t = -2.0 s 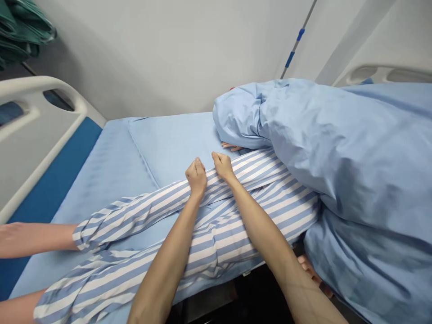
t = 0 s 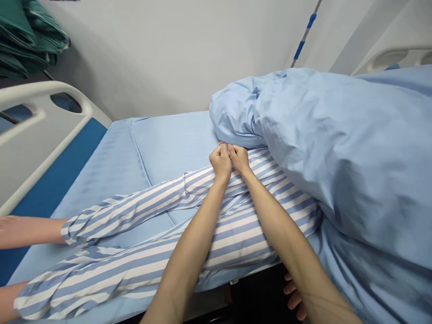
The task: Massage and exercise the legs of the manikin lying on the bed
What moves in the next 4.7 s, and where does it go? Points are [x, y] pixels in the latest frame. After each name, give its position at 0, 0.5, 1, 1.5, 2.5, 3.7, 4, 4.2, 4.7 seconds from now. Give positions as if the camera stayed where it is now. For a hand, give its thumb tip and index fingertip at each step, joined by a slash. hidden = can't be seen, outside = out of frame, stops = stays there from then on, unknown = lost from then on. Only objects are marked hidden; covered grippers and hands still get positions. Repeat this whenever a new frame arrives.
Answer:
left hand: [221, 149]/[226, 160] [228, 151]/[229, 163] [221, 150]/[224, 160] [209, 154]/[209, 162] [101, 198]/[100, 212] [109, 198]/[105, 211] [118, 184]/[120, 196] [126, 186]/[128, 199] [128, 179]/[131, 192]
right hand: [229, 145]/[228, 156] [230, 143]/[230, 154] [237, 143]/[231, 148] [215, 150]/[216, 161] [119, 184]/[127, 193] [123, 184]/[129, 198] [125, 181]/[132, 195] [126, 181]/[131, 194] [154, 170]/[155, 183]

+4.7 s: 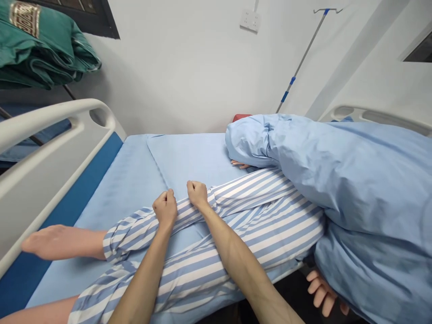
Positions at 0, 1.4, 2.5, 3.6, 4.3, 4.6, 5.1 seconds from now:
left hand: [172, 188]/[173, 200] [200, 181]/[202, 191] [215, 180]/[215, 189] [228, 173]/[226, 184] [235, 173]/[235, 182] [235, 174]/[234, 182] [244, 170]/[245, 177]
right hand: [189, 181]/[191, 193] [203, 175]/[206, 185] [219, 168]/[223, 178] [233, 164]/[236, 175] [238, 162]/[241, 172] [245, 162]/[247, 173] [247, 161]/[242, 169]

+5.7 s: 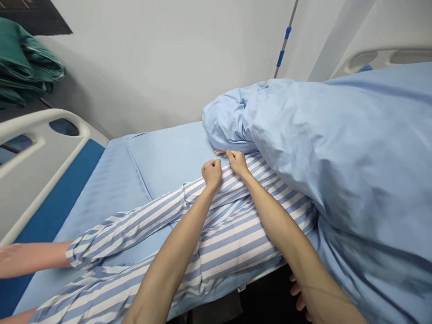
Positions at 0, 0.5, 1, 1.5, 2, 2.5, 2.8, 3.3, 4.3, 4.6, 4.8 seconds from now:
left hand: [218, 160]/[217, 169] [226, 160]/[228, 168] [183, 182]/[177, 195] [80, 267]/[72, 291] [63, 279]/[64, 301] [60, 294]/[71, 313] [71, 287]/[70, 314] [91, 279]/[92, 302] [115, 271]/[120, 292] [119, 268]/[118, 292] [115, 265]/[111, 292]
right hand: [227, 150]/[222, 157] [228, 145]/[228, 155] [229, 152]/[227, 158] [226, 159]/[227, 165] outside [59, 292]/[72, 310] [81, 287]/[94, 304] [73, 290]/[90, 308] [82, 286]/[107, 305] [135, 261]/[147, 277] [141, 256]/[151, 274]

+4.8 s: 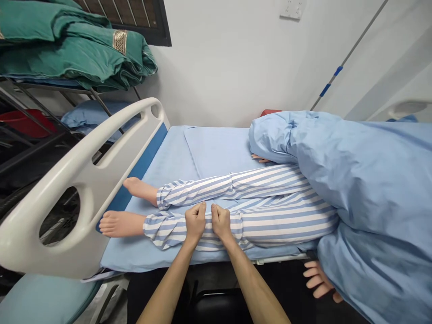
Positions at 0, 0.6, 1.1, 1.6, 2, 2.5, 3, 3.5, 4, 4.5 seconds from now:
left hand: [204, 202]/[199, 216] [214, 202]/[210, 214] [222, 198]/[220, 213] [228, 203]/[224, 216] [233, 197]/[229, 210] [241, 203]/[239, 216] [251, 198]/[247, 211] [254, 203]/[252, 215] [266, 199]/[266, 213] [270, 205]/[267, 217]
right hand: [213, 204]/[215, 218] [223, 194]/[226, 209] [226, 201]/[225, 213] [239, 197]/[241, 211] [241, 200]/[240, 213] [258, 190]/[259, 205] [256, 199]/[255, 212] [268, 194]/[268, 208] [272, 201]/[269, 214] [283, 200]/[284, 214]

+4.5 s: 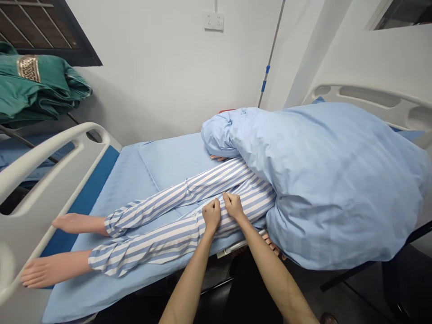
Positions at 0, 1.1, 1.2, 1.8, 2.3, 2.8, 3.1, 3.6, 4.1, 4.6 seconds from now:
left hand: [217, 199]/[216, 211] [228, 195]/[228, 207] [229, 193]/[228, 204] [238, 192]/[239, 205] [153, 206]/[145, 222] [116, 228]/[110, 245] [125, 230]/[120, 246] [112, 231]/[113, 245] [117, 230]/[121, 243] [116, 226]/[117, 240]
right hand: [222, 193]/[227, 204] [234, 191]/[237, 201] [236, 189]/[238, 200] [249, 180]/[251, 191] [250, 184]/[251, 193] [251, 185]/[255, 194] [232, 191]/[235, 199] [119, 231]/[121, 241] [122, 226]/[125, 235] [135, 227]/[137, 235]

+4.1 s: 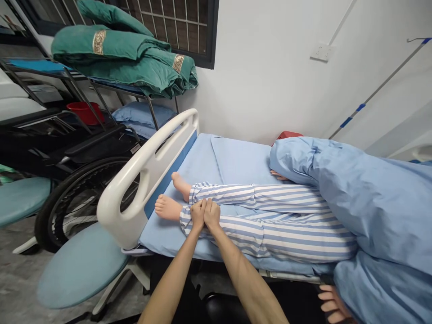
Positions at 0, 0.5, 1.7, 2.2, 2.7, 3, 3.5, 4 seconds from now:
left hand: [205, 200]/[204, 212] [210, 197]/[206, 208] [222, 203]/[221, 216] [225, 197]/[221, 210] [231, 203]/[230, 215] [231, 203]/[229, 215] [239, 199]/[236, 211] [235, 203]/[237, 215]
right hand: [209, 199]/[205, 207] [215, 204]/[211, 212] [231, 200]/[223, 211] [229, 205]/[223, 214] [238, 200]/[231, 212] [234, 205]/[228, 213] [241, 203]/[233, 214] [245, 201]/[239, 212]

